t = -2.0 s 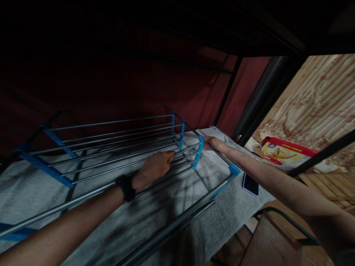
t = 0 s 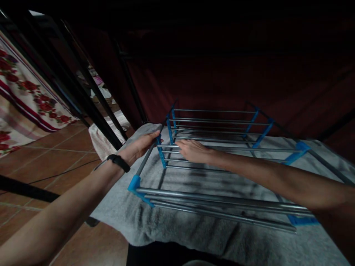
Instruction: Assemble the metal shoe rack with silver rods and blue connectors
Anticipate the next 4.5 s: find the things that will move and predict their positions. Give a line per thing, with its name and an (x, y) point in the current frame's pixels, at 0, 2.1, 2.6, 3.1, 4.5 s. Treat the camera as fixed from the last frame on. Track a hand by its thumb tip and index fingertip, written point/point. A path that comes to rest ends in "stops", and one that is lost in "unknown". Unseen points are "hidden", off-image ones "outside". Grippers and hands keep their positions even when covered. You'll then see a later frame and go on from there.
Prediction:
right hand: (180, 150)/(176, 147) (161, 145)/(165, 142) (164, 144)/(166, 141) (167, 147)/(167, 142) (207, 188)/(200, 182)

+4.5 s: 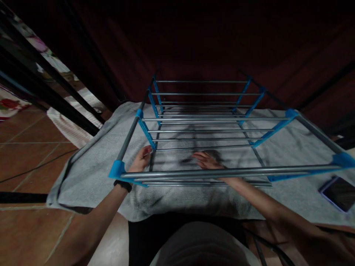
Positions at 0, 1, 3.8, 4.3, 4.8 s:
left hand: (152, 155)/(151, 149) (157, 150)/(156, 148) unknown
right hand: (199, 163)/(191, 160) (174, 150)/(172, 150) unknown

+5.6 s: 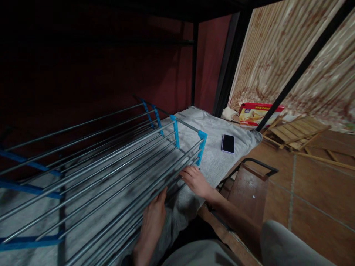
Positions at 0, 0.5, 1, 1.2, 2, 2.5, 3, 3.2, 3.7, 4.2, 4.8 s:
metal shoe rack with silver rods and blue connectors: (125, 163) (128, 161) (129, 160) (130, 161) (130, 160) (129, 160) (113, 176) (117, 173) (111, 179) stops
left hand: (160, 202)/(167, 187) (158, 201)/(165, 190) (156, 203)/(165, 189) (156, 204)/(165, 189) (163, 199)/(166, 189) (161, 200)/(165, 188) (159, 203)/(167, 190) (152, 210)/(158, 196) (139, 235)/(140, 228) outside outside
right hand: (184, 180)/(178, 176) (198, 162)/(198, 155) (199, 161)/(199, 162) (199, 162)/(199, 163) (198, 163)/(198, 163) (198, 163)/(199, 164) (200, 167)/(202, 160) (194, 187)/(192, 177) (149, 220)/(136, 221) (142, 231)/(137, 228) (142, 230)/(140, 227)

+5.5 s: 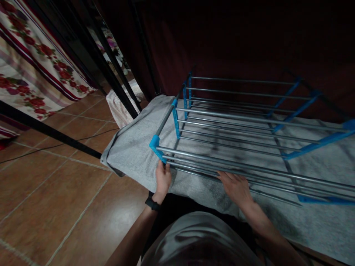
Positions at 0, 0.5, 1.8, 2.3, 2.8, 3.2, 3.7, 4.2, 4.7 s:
left hand: (169, 163)/(168, 159) (170, 162)/(169, 158) (168, 169)/(163, 160) (219, 191)/(231, 187) (238, 182)/(251, 180) (237, 181)/(249, 179) (239, 182)/(248, 180) stops
right hand: (220, 177)/(217, 174) (218, 179)/(217, 173) (223, 192)/(217, 182) (279, 212)/(275, 207) (302, 205)/(309, 195) (299, 197)/(302, 193) (301, 198)/(300, 197) (300, 199)/(299, 197) (298, 198)/(297, 196)

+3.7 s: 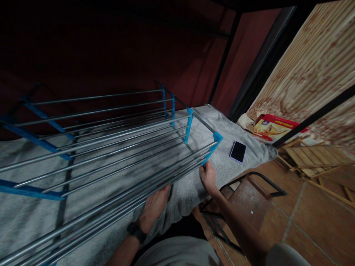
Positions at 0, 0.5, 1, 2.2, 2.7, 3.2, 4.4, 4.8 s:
metal shoe rack with silver rods and blue connectors: (132, 150) (132, 150) (131, 151) (121, 151) (122, 152) (123, 152) (123, 152) (122, 155)
left hand: (164, 192)/(171, 182) (165, 191)/(172, 182) (166, 189)/(171, 182) (183, 163)/(192, 152) (182, 164)/(191, 152) (181, 164)/(191, 152) (185, 164)/(194, 153) (184, 168)/(193, 154)
right hand: (202, 168)/(202, 166) (202, 168)/(202, 167) (201, 169)/(201, 167) (209, 150)/(215, 137) unknown

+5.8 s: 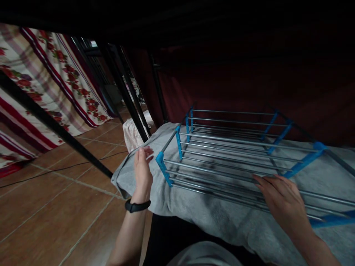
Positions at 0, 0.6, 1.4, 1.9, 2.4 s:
left hand: (146, 151)/(153, 150) (164, 148)/(171, 158) (165, 149)/(171, 160) (166, 149)/(171, 160) (168, 152)/(174, 154)
right hand: (260, 189)/(254, 179) (261, 189)/(255, 180) (262, 189)/(254, 180) (263, 191)/(261, 176) outside/(352, 178)

